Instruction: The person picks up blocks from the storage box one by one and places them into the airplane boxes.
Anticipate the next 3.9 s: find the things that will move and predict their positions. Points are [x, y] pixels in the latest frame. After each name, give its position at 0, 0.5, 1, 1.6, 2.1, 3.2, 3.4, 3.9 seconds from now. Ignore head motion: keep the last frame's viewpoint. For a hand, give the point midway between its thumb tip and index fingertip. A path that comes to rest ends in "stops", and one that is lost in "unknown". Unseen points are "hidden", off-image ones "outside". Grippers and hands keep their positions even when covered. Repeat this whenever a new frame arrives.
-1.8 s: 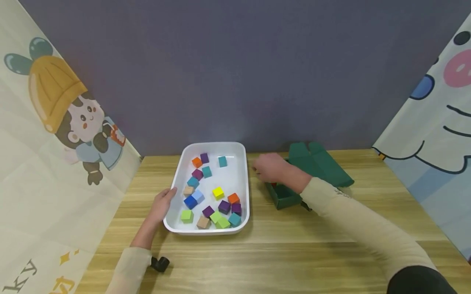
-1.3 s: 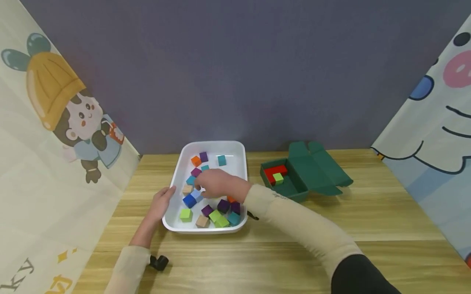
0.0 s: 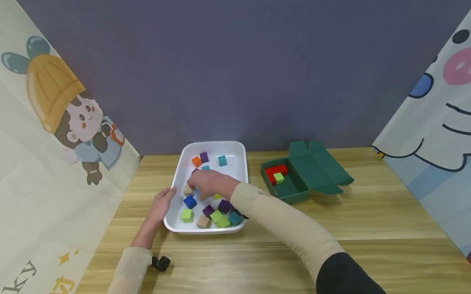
light blue cube: hidden [238, 179] [279, 173] [286, 171] [286, 173] stops
right hand: [199, 197] [238, 183] [280, 174] [289, 173] stops

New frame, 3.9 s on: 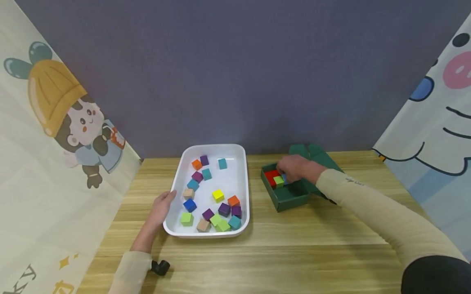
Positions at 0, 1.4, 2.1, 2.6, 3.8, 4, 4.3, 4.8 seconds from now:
yellow cube: [219, 196] [219, 196] [216, 197] [218, 191] [277, 183] [278, 185] [279, 187] [275, 187]
right hand: [289, 178] [225, 197] [215, 200] [218, 195] [281, 187] stops

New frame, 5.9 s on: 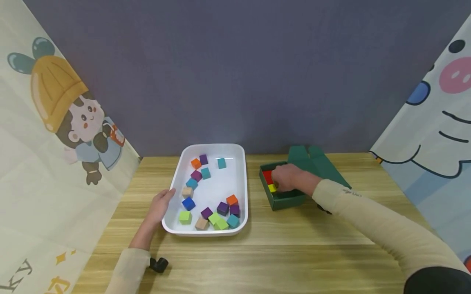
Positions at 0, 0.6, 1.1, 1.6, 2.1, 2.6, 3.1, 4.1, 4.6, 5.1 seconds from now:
orange cube: [232, 200] [232, 200] [232, 200] [232, 200] [234, 200] [234, 201] [247, 193] [276, 175] [279, 180] [280, 184]
right hand: [283, 191] [270, 187] [230, 202] [229, 200] [230, 200] [228, 201] [225, 200] [276, 183] [282, 184] [283, 187]

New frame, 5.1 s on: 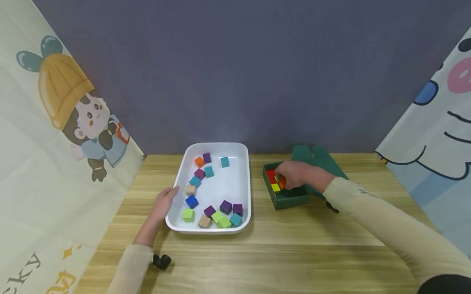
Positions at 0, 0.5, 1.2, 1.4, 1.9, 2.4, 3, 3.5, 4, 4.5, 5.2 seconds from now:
dark purple cube: [226, 207] [226, 207] [226, 207] [226, 207] [226, 207] [226, 207] [226, 207] [224, 209] [222, 205] [243, 193] [290, 179]
right hand: [286, 186] [285, 187] [286, 187] [285, 188] [287, 182] [263, 185] [226, 211] [225, 214] [224, 212] [246, 198] [291, 184]

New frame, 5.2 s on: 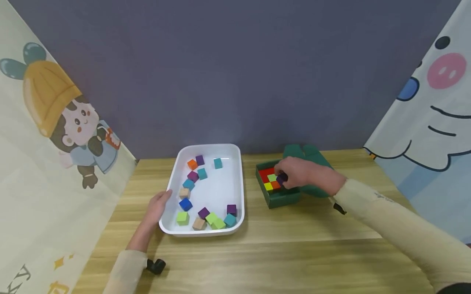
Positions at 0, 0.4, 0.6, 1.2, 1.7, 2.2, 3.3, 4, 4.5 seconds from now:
right hand: [283, 183] [287, 182] [286, 184] [287, 184] [285, 186] [284, 187] [255, 179] [187, 179] [189, 182]

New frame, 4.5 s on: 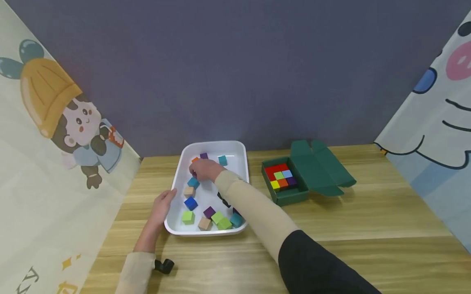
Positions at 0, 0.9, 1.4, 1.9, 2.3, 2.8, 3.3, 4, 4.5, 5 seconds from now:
magenta cube: [195, 174] [214, 169] [268, 175] [280, 182] [278, 183] [277, 185] [278, 186] hidden hidden hidden
right hand: [194, 178] [214, 174] [270, 181] [282, 186] [279, 185] [277, 186] [277, 188] [279, 188] [273, 186] [225, 198]

